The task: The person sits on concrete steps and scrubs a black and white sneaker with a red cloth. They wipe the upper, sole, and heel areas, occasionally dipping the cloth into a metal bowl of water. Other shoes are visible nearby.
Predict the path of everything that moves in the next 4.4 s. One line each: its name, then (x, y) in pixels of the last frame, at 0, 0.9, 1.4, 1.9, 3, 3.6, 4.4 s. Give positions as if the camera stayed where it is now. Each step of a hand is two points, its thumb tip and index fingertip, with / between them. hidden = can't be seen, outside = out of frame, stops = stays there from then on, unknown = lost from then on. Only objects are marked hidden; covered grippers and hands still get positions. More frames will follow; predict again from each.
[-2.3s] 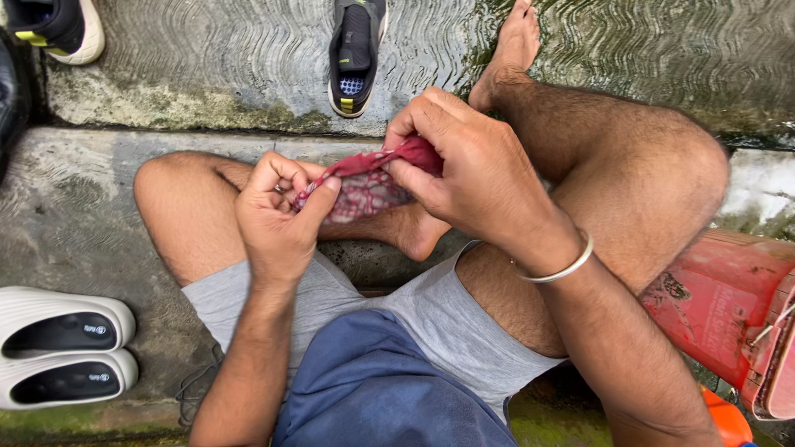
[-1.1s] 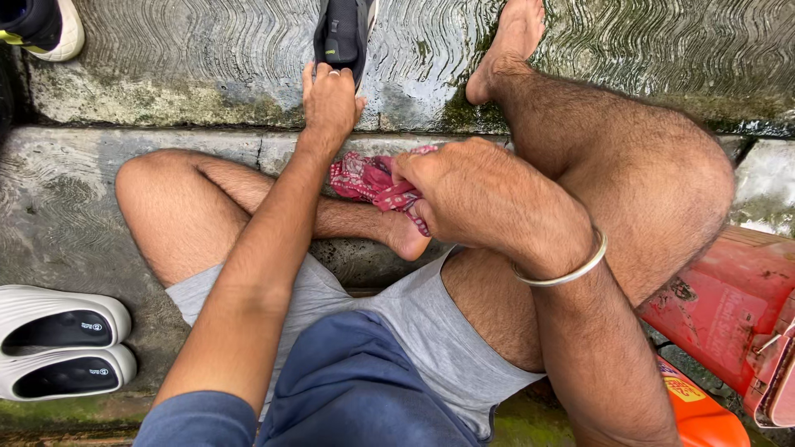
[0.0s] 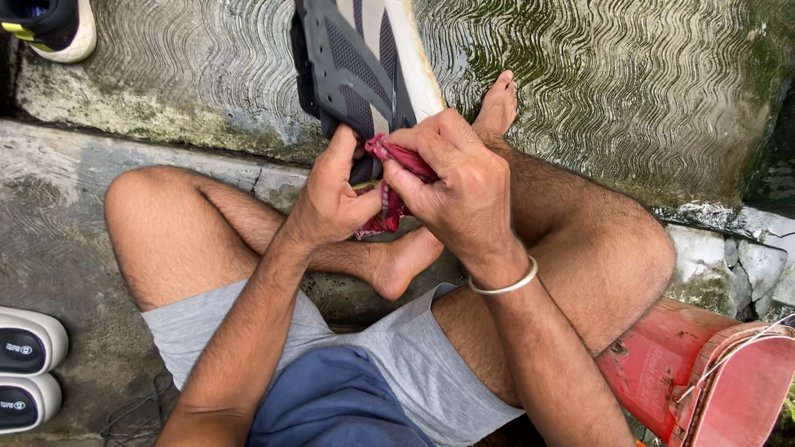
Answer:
red patterned cloth: (393, 184) (384, 184) (443, 225) (453, 288) (528, 425) (460, 316) (453, 303)
black and white Reebok sneaker: (360, 68) (342, 66) (294, 70) (339, 187) hidden hidden (396, 55)
left hand: (389, 177)/(375, 108) (378, 183)/(366, 123) (350, 187)/(325, 102) (353, 248)/(347, 173) (428, 294)/(430, 120) (380, 42)/(383, 175) outside
right hand: (387, 155)/(391, 133) (379, 140)/(383, 121) (455, 156)/(463, 135) (470, 216)/(470, 203) (585, 340)/(568, 287) (482, 235)/(536, 242) (449, 213)/(478, 196)

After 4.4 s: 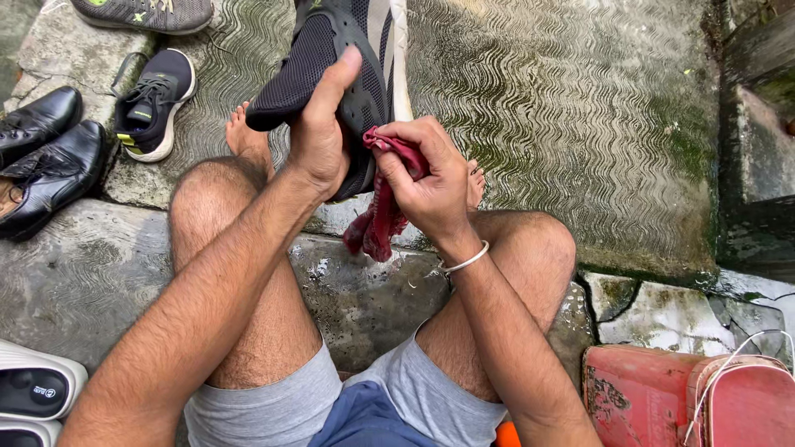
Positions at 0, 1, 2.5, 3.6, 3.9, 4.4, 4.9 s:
red patterned cloth: (385, 199) (405, 194) (378, 214) (412, 195) (399, 217) stops
black and white Reebok sneaker: (342, 75) (373, 98) (379, 95) (382, 102) (389, 105) (397, 102) (391, 101)
left hand: (343, 63)/(356, 57) (335, 87)/(398, 86) (364, 118)/(375, 150) (387, 191)/(370, 151) (394, 185)/(374, 176) (398, 191)/(404, 138) (397, 187)/(402, 143)
right hand: (376, 149)/(382, 132) (422, 107)/(429, 89) (377, 180)/(377, 161) (427, 142)/(439, 127) (416, 189)/(408, 176) (417, 183)/(411, 163) (411, 178)/(407, 162)

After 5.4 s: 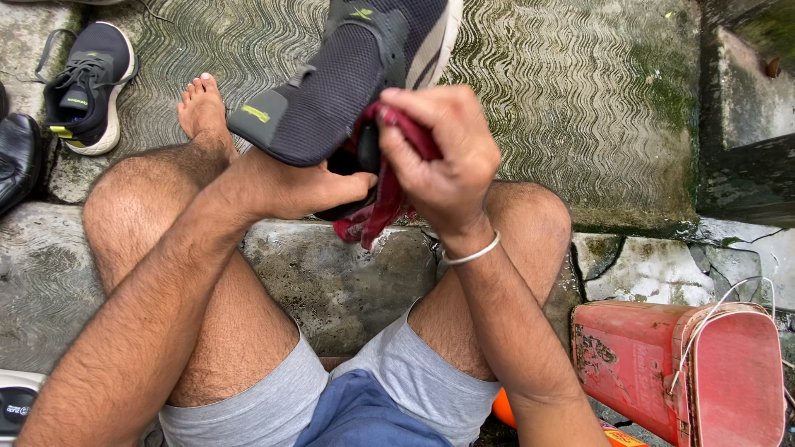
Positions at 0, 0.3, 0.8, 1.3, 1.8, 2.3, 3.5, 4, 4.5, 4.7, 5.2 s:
red patterned cloth: (385, 192) (380, 197) (375, 198) (414, 163) (413, 146) (398, 175) (396, 195) (381, 203) (383, 204) (377, 196) (381, 207)
black and white Reebok sneaker: (354, 77) (360, 79) (358, 73) (378, 92) (372, 85) (368, 75) (358, 83) (345, 83) (339, 72) (337, 61) (341, 68)
left hand: (362, 180)/(362, 149) (367, 182)/(360, 165) (360, 177)/(351, 163) (357, 196)/(349, 187) (361, 179)/(350, 170) (366, 174)/(352, 168) (330, 172)/(350, 75) (326, 156)/(346, 47) (336, 132)/(336, 44) (337, 100)/outside (348, 98)/(342, 51)
right hand: (383, 113)/(390, 94) (380, 131)/(377, 112) (381, 126)/(375, 114) (435, 62)/(450, 52) (432, 80)/(442, 63) (414, 102)/(416, 76) (399, 117)/(398, 93) (377, 156)/(365, 127) (382, 162)/(373, 143) (380, 129)/(381, 106) (382, 128)/(378, 112)

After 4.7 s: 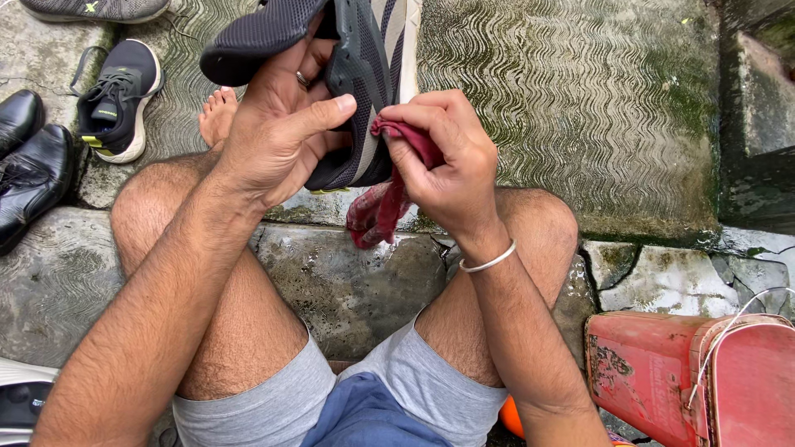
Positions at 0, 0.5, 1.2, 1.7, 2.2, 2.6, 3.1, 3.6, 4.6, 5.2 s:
red patterned cloth: (385, 196) (390, 207) (374, 198) (387, 195) (384, 192) (393, 186) (398, 191) (364, 215) (348, 207) (377, 198)
black and white Reebok sneaker: (348, 68) (351, 74) (364, 68) (357, 69) (354, 69) (356, 71) (358, 73) (337, 69) (308, 74) (320, 76)
left hand: (348, 104)/(336, 10) (359, 103)/(353, 59) (364, 106)/(366, 55) (365, 107)/(365, 52) (365, 112)/(366, 51) (364, 116)/(369, 58) (360, 104)/(363, 48) (348, 92)/(344, 32) (323, 78)/(323, 40) (317, 68)/(311, 20)
right hand: (388, 132)/(390, 110) (390, 131)/(386, 115) (367, 140)/(372, 128) (396, 107)/(400, 101) (374, 112)/(380, 100) (389, 102)/(398, 89) (404, 121)/(412, 106) (354, 166)/(346, 149) (346, 141)/(344, 127) (381, 134)/(386, 122)

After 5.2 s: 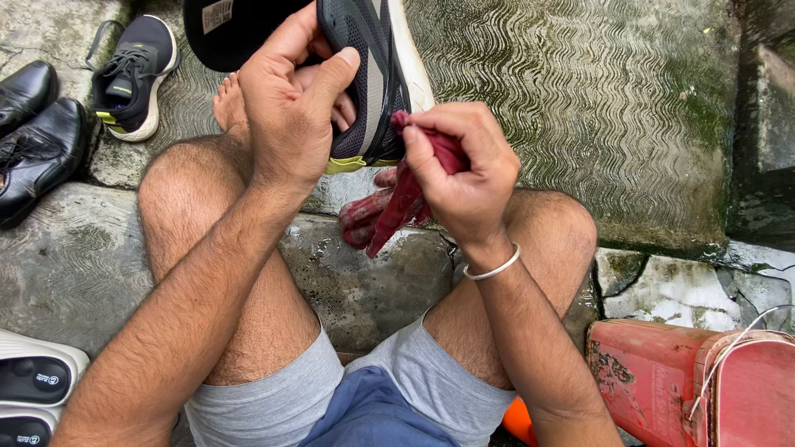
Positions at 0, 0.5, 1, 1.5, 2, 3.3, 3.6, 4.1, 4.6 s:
red patterned cloth: (400, 192) (381, 210) (379, 217) (430, 189) (425, 196) (395, 229) (382, 217) (398, 188) (384, 178)
black and white Reebok sneaker: (350, 65) (346, 71) (354, 66) (380, 69) (365, 63) (351, 62) (336, 56) (336, 54) (361, 49)
left hand: (348, 56)/(345, 6) (329, 54)/(329, 35) (371, 95)/(370, 42) (415, 190)/(417, 85) (401, 157)/(387, 74) (366, 76)/(355, 27) (371, 70)/(348, 19) (384, 70)/(361, 26) (354, 55)/outside
right hand: (408, 128)/(415, 116) (378, 162)/(374, 147) (364, 172)/(365, 155) (432, 105)/(444, 88) (429, 133)/(433, 124) (378, 162)/(384, 145) (379, 152)/(378, 138) (411, 111)/(421, 99) (392, 124)/(405, 103)

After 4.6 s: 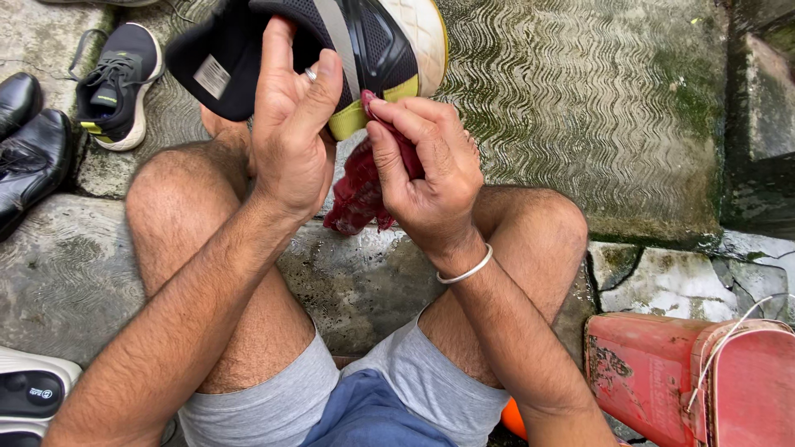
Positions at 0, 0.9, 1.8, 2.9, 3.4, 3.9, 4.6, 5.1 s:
red patterned cloth: (366, 180) (378, 185) (385, 180) (410, 173) (377, 194) (351, 205) (392, 187) (396, 178)
black and white Reebok sneaker: (338, 52) (352, 51) (372, 60) (342, 36) (339, 38) (377, 67) (359, 91) (333, 61)
left hand: (329, 59)/(317, 1) (346, 94)/(341, 33) (345, 87)/(353, 40) (391, 142)/(376, 94) (356, 115)/(346, 62) (325, 81)/(362, 59) (402, 125)/(396, 81) (376, 138)/(387, 90)
right hand: (372, 125)/(383, 104) (391, 121)/(403, 113) (393, 111)/(404, 100) (434, 90)/(447, 81) (379, 138)/(383, 126) (354, 126)/(357, 113) (412, 106)/(415, 93) (397, 103)/(406, 85)

